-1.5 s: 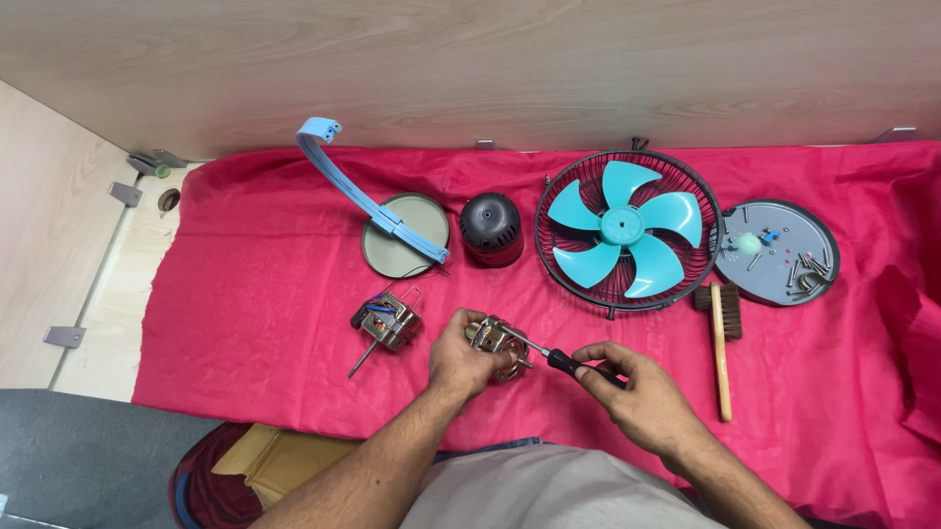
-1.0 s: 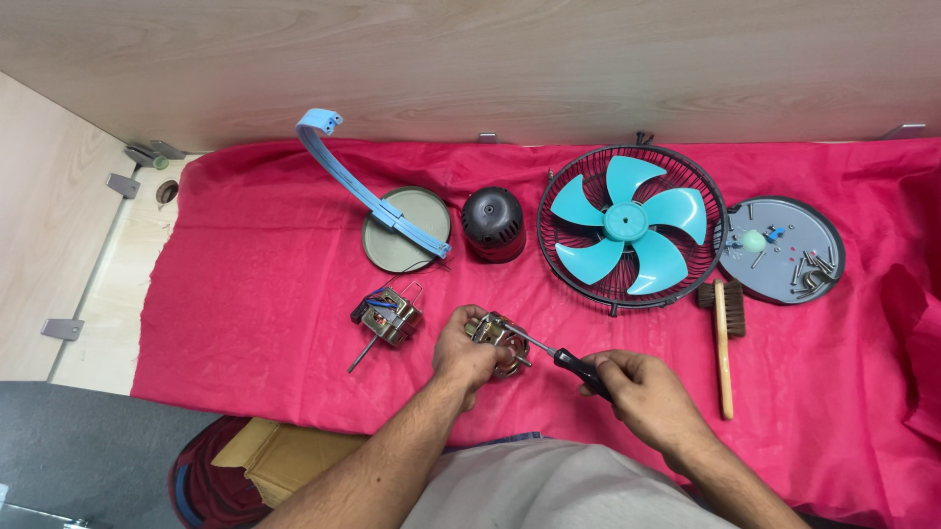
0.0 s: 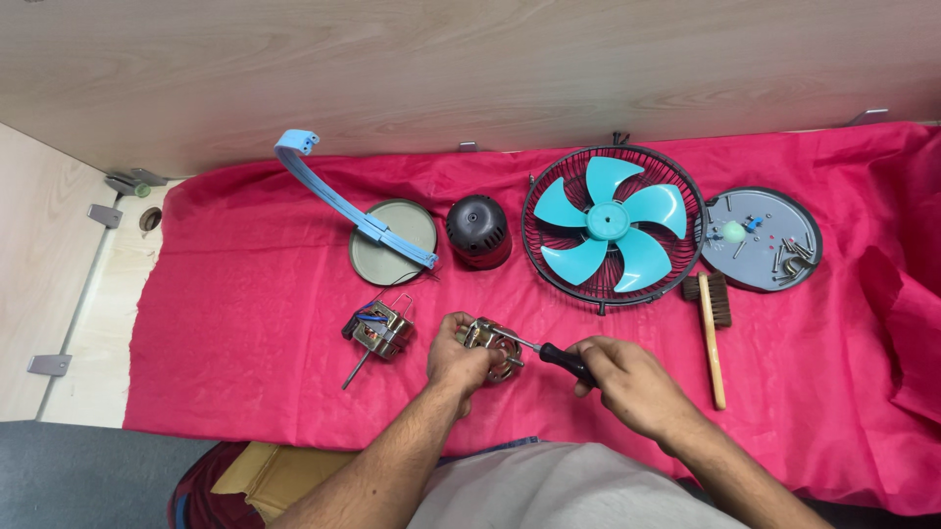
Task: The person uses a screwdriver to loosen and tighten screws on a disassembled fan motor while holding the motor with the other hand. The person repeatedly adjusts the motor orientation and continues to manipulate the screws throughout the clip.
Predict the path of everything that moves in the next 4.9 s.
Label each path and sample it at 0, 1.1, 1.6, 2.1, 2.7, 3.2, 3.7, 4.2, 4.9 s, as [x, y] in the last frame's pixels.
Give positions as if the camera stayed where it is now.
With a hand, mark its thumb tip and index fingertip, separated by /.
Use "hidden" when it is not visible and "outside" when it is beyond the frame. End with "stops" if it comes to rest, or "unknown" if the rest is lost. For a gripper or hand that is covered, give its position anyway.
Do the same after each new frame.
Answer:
right hand: [579, 345]/[565, 351] [587, 332]/[567, 344] [583, 343]/[562, 348] [590, 343]/[581, 345] [580, 358]/[582, 337] [570, 381]/[576, 332] [577, 370]/[583, 333] [584, 386]/[589, 347] [593, 343]/[590, 332]

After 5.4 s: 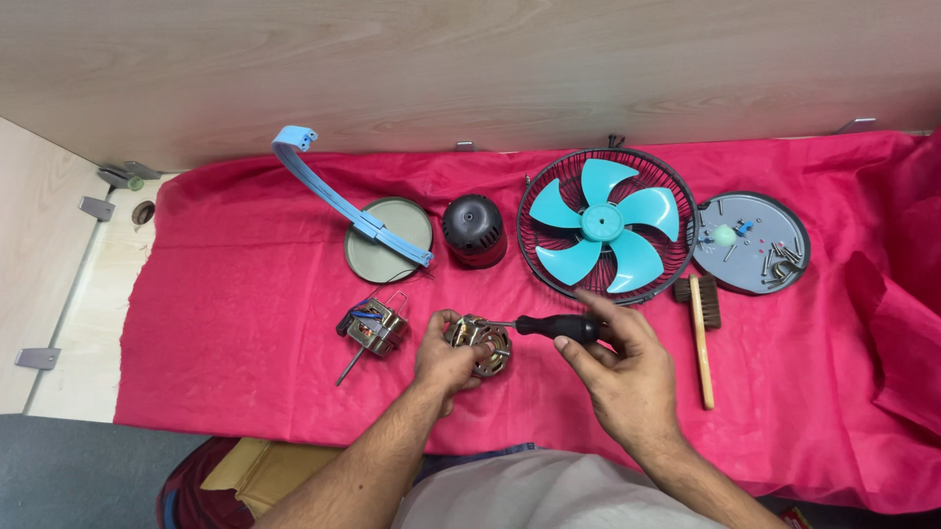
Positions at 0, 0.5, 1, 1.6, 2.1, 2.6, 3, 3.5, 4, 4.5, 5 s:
black-handled screwdriver: [526, 325] [519, 327] [500, 336] [489, 331] [492, 334] [477, 329] [474, 327] [482, 321] [493, 336] [524, 372] [561, 384]
metal fan motor without wires: [479, 345] [482, 349] [481, 355] [482, 352] [481, 353] [482, 357] [488, 359] [491, 359] [490, 361] [488, 358] [498, 364]
left hand: [490, 350]/[464, 321] [491, 355]/[466, 324] [489, 360]/[469, 326] [490, 360]/[464, 328] [490, 360]/[466, 326] [489, 356]/[464, 331] [494, 363]/[468, 334] [496, 364]/[470, 334] [500, 366]/[478, 337] [498, 366]/[482, 331] [510, 381]/[487, 337]
right hand: [566, 346]/[581, 299] [563, 330]/[574, 300] [541, 349]/[560, 322] [530, 348]/[548, 310] [529, 353]/[549, 318] [513, 338]/[531, 306] [508, 326]/[523, 304] [525, 325]/[551, 283] [524, 336]/[545, 315] [537, 390]/[550, 361] [584, 386]/[582, 403]

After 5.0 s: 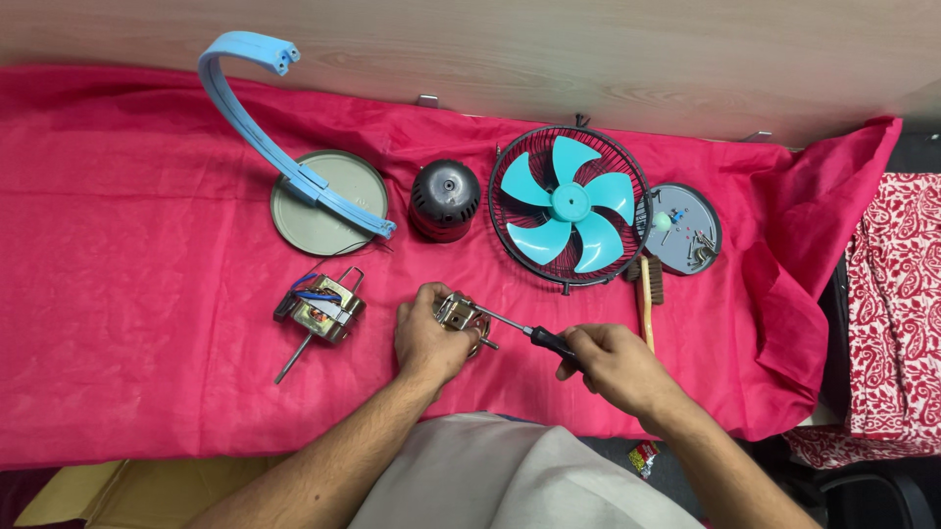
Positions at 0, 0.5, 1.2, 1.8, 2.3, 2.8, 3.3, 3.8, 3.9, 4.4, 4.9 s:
black-handled screwdriver: [540, 336] [539, 342] [535, 334] [529, 317] [534, 314] [531, 322] [535, 333] [542, 331] [539, 338] [543, 341] [483, 253]
metal fan motor without wires: [462, 322] [463, 320] [458, 320] [453, 321] [458, 322] [454, 322] [458, 323] [461, 320] [460, 320] [456, 320] [428, 280]
left hand: [476, 338]/[447, 295] [475, 338]/[447, 292] [471, 338]/[445, 290] [466, 331]/[443, 293] [470, 331]/[447, 295] [469, 333]/[446, 293] [471, 336]/[449, 295] [474, 335]/[449, 290] [474, 337]/[451, 291] [473, 331]/[451, 293] [452, 294]/[414, 259]
right hand: [570, 337]/[556, 352] [563, 356]/[561, 351] [568, 322]/[577, 363] [541, 337]/[546, 317] [553, 308]/[560, 324] [566, 307]/[564, 340] [549, 356]/[557, 335] [554, 348]/[559, 319] [569, 330]/[555, 348] [551, 362]/[558, 336] [460, 278]/[468, 275]

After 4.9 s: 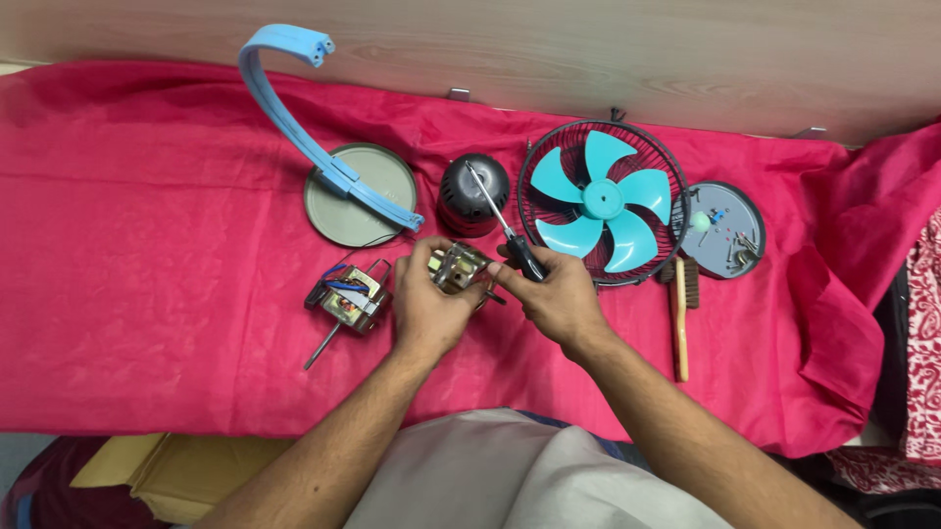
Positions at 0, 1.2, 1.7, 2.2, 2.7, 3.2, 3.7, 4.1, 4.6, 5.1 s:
black-handled screwdriver: [516, 245] [553, 283] [564, 283] [577, 277] [576, 271] [588, 271] [602, 286] [750, 260] [764, 278] [608, 309]
metal fan motor without wires: [460, 272] [478, 306] [485, 332] [485, 332] [485, 332] [485, 332] [485, 332] [485, 332] [491, 312] [479, 300]
long thin screw: hidden [531, 293] [543, 292] [544, 296] [547, 288] [554, 295] [576, 306] hidden hidden hidden
left hand: [484, 286]/[448, 249] [502, 334]/[477, 268] [493, 243]/[493, 224] [489, 237]/[492, 233] [499, 258]/[500, 256] [534, 269]/[530, 270] [575, 301]/[572, 306] [590, 276]/[592, 278] [512, 349]/[495, 279] [495, 295]/[464, 268]
right hand: [492, 268]/[501, 267] [537, 299]/[538, 309] [547, 296]/[547, 308] [554, 300]/[557, 298] [553, 294]/[554, 291] [565, 287]/[563, 295] [585, 307]/[583, 308] [720, 274]/[716, 280] [723, 283]/[724, 282] [586, 330]/[584, 326]

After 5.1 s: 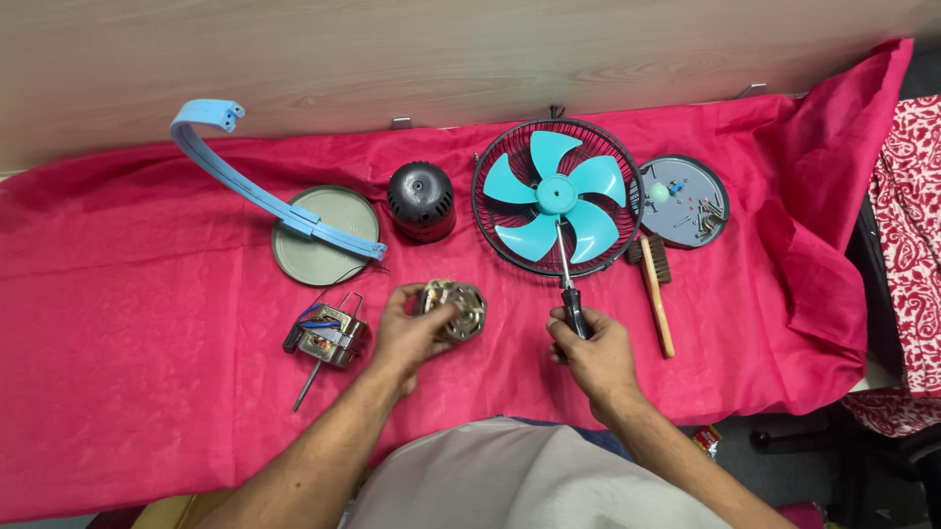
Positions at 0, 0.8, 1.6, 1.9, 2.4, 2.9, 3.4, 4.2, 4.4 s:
black-handled screwdriver: [570, 297] [489, 239] [489, 281] [505, 295] [505, 299] [503, 314] [452, 282] [502, 280] [528, 315]
metal fan motor without wires: [451, 310] [416, 248] [429, 287] [413, 271] stops
metal fan motor with blue wires: [329, 335] [329, 335] [329, 335] [329, 335] [340, 330] [350, 326] [400, 290] [419, 291] [413, 300]
left hand: [456, 304]/[425, 283] [404, 252]/[386, 232] [456, 295]/[420, 279] [446, 283]/[403, 257] [396, 304]/[338, 263] [353, 330]/[326, 307] [411, 331]/[383, 254] [406, 295]/[394, 269] [405, 309]/[386, 272]
right hand: [551, 322]/[551, 318] [456, 286]/[473, 254] [469, 316]/[483, 286] [489, 321]/[499, 308] [495, 327]/[501, 303] [494, 337]/[491, 328] [430, 286]/[440, 300] [498, 324]/[494, 298] [531, 351]/[536, 320]

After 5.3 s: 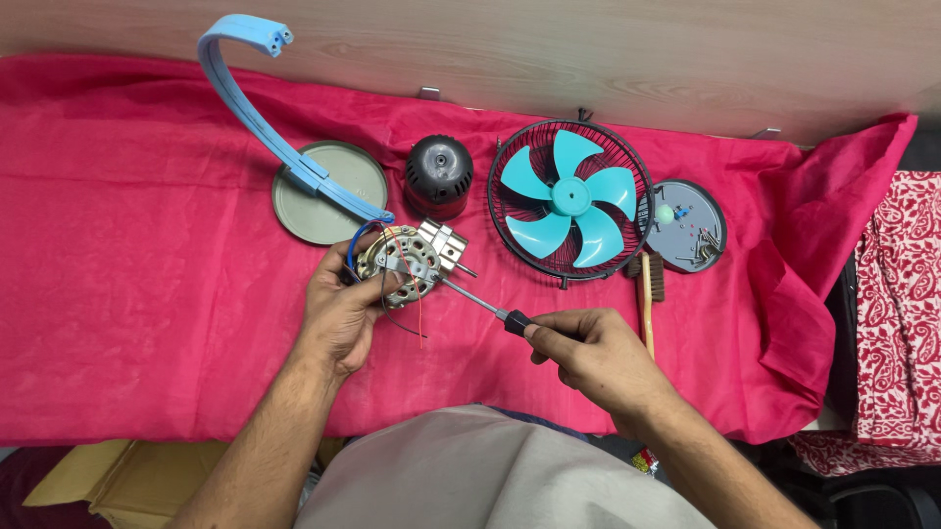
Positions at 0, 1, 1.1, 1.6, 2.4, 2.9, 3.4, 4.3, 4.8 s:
black-handled screwdriver: [516, 322] [493, 308] [483, 303] [530, 280] [557, 279] [559, 278] [569, 269] [574, 250] [571, 232]
metal fan motor with blue wires: [398, 266] [387, 266] [390, 272] [415, 279] [437, 285] [443, 282] [444, 278] [448, 267] [463, 272]
left hand: [396, 276]/[377, 238] [384, 273]/[361, 245] [386, 277]/[364, 252] [405, 281]/[388, 256] [434, 285]/[411, 256] [442, 283]/[415, 253] [442, 279]/[412, 250] [447, 271]/[410, 240] [463, 276]/[403, 228]
right hand: [528, 333]/[520, 342] [517, 344]/[507, 302] [511, 342]/[503, 291] [559, 302]/[568, 280] [597, 274]/[638, 236] [597, 274]/[636, 233] [607, 267]/[643, 227] [611, 246]/[642, 201] [616, 198]/[631, 152]

